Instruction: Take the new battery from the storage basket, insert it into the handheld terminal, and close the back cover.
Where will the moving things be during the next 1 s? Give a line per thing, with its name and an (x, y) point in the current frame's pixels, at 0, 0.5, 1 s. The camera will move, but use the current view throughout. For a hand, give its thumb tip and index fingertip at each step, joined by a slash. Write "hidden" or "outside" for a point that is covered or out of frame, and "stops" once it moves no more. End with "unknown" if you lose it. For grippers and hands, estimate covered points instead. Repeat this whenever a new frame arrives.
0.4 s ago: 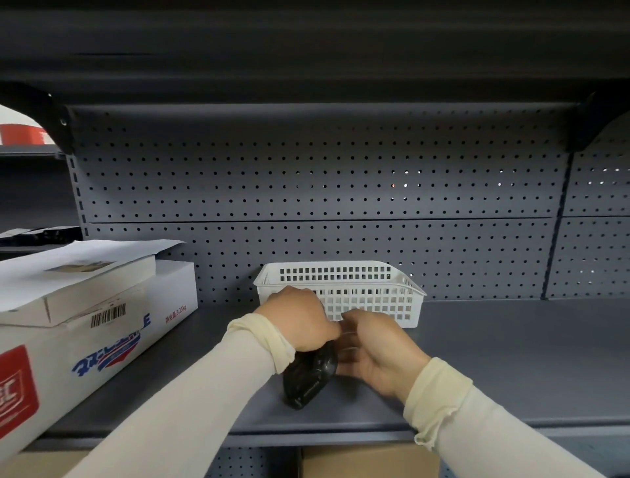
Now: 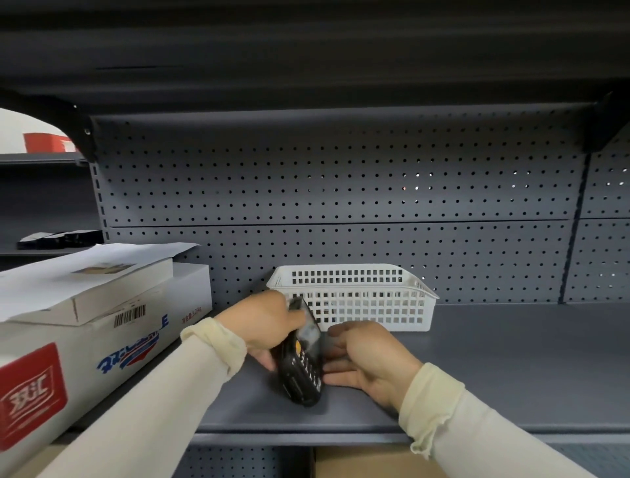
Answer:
black handheld terminal: (301, 353) (334, 356) (345, 363)
left hand: (300, 315)/(290, 334) (315, 330)/(324, 341) (322, 335)/(315, 356)
right hand: (330, 343)/(319, 343) (357, 349)/(347, 345) (371, 350)/(362, 347)

